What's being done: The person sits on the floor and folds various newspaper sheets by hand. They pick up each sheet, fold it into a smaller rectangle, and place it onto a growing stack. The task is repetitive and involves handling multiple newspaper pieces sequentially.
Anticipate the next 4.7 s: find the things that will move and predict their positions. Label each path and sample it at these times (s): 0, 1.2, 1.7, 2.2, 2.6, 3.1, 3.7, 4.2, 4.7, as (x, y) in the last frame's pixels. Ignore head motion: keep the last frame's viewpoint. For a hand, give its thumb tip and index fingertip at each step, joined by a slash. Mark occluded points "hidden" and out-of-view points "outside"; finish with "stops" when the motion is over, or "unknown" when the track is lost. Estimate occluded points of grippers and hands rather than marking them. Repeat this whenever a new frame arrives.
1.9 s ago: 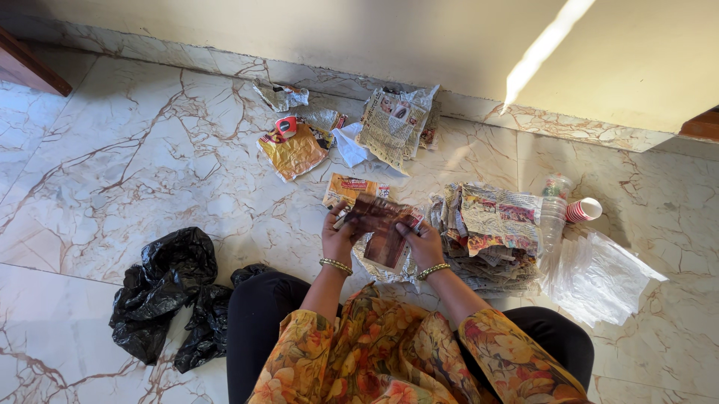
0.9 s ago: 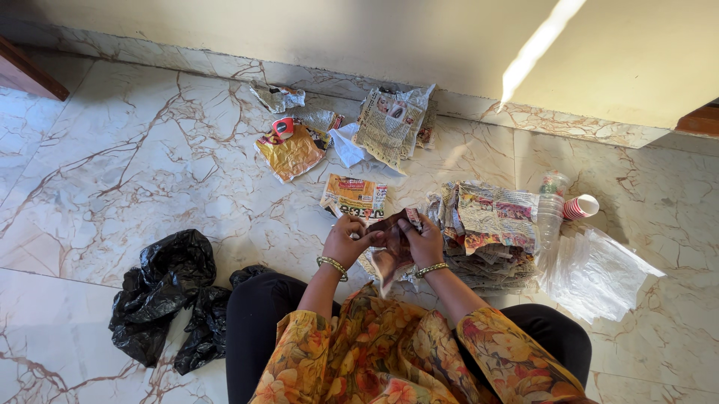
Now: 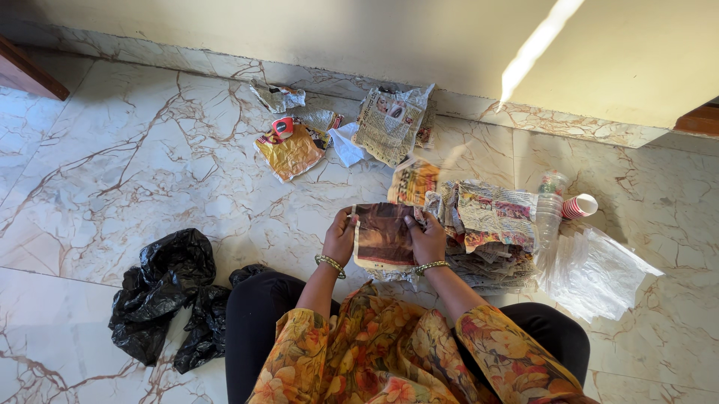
reddish-brown printed newspaper sheet: (384, 236) (493, 189) (493, 205) (483, 217) (477, 227) (481, 226) (484, 211) stops
newspaper sheet with orange ad and dark picture: (413, 183) (413, 183) (413, 183) (413, 183) (413, 183) (413, 183) (413, 183) (420, 171) (361, 174)
left hand: (356, 216)/(358, 212) (317, 202)/(325, 221) (330, 204)/(335, 223) (331, 205)/(336, 223) (332, 205)/(337, 224) (331, 208)/(337, 226) (336, 207)/(342, 226) (338, 207)/(344, 225) (334, 204)/(324, 202)
right hand: (407, 218)/(414, 216) (543, 170)/(540, 172) (526, 193)/(533, 192) (437, 220)/(463, 196) (428, 237)/(460, 209) (431, 228)/(466, 198) (387, 230)/(403, 204) (383, 214)/(413, 192) (358, 217)/(357, 208)

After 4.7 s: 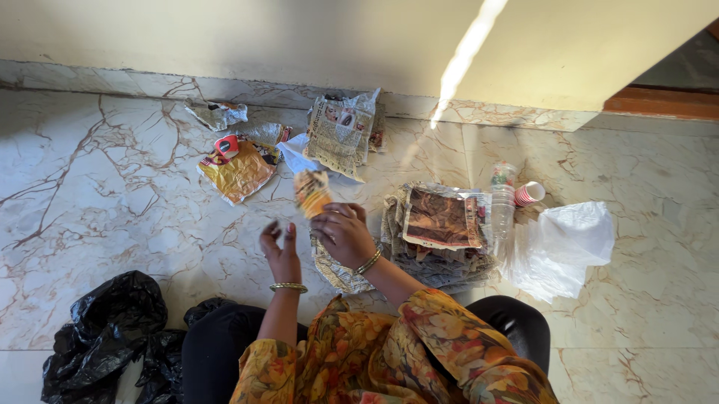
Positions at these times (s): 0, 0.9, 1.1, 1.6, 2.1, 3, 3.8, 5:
newspaper sheet with orange ad and dark picture: (313, 194) (367, 233) (350, 223) (357, 249) (349, 244) (447, 209) (436, 210) (447, 214)
crumpled text-covered newspaper sheet: (338, 267) (338, 267) (338, 267) (338, 267) (338, 267) (357, 259) (342, 243) (343, 236)
left hand: (291, 226)/(280, 224) (347, 259)/(345, 256) (322, 235)/(322, 238) (324, 240)/(321, 236) (318, 232)/(318, 232) (324, 253)/(305, 254) (316, 244)/(310, 247) (311, 232)/(307, 235)
right hand: (317, 237)/(315, 228) (385, 216)/(389, 208) (383, 220)/(387, 213) (375, 242)/(377, 234) (378, 232)/(372, 226) (473, 201)/(481, 189) (445, 185)/(446, 183) (386, 210)/(389, 207)

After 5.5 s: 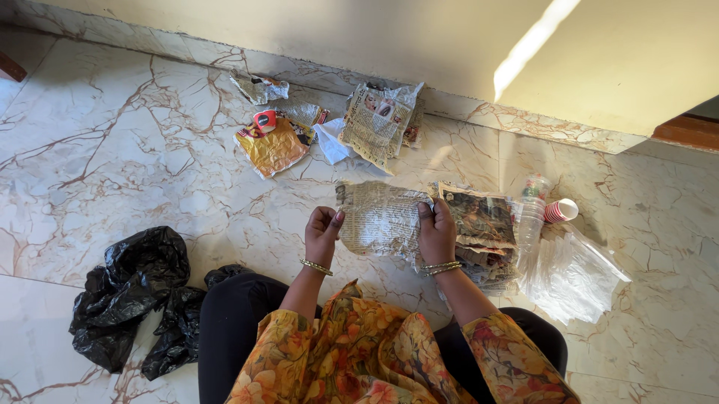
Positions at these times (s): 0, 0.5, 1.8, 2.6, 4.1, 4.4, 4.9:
crumpled text-covered newspaper sheet: (382, 220) (376, 226) (461, 194) (480, 211) (470, 223) stops
left hand: (340, 212)/(336, 215) (350, 219)/(343, 216) (360, 223)/(359, 224) (362, 222)/(359, 224) (367, 233)/(364, 236) (366, 232)/(363, 234) (369, 237)/(365, 239)
right hand: (420, 203)/(423, 207) (411, 207)/(416, 211) (516, 185)/(523, 176) (527, 197)/(534, 196) (436, 227)/(455, 208) (425, 250)/(450, 224) (459, 269)/(438, 226)

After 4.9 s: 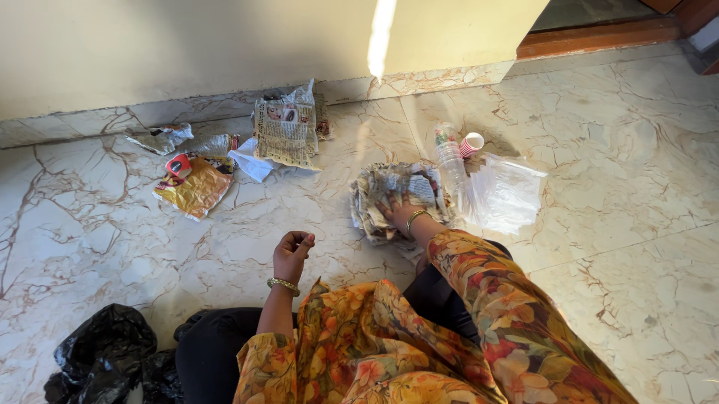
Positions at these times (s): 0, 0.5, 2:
crumpled text-covered newspaper sheet: (401, 189) (385, 156) (394, 130)
stack of newspaper sheets: (399, 201) (382, 170) (391, 163)
left hand: (312, 235)/(310, 239) (316, 233)/(314, 237) (279, 237)/(276, 238)
right hand: (407, 232)/(374, 202) (386, 207)/(361, 165) (384, 193)/(397, 155)

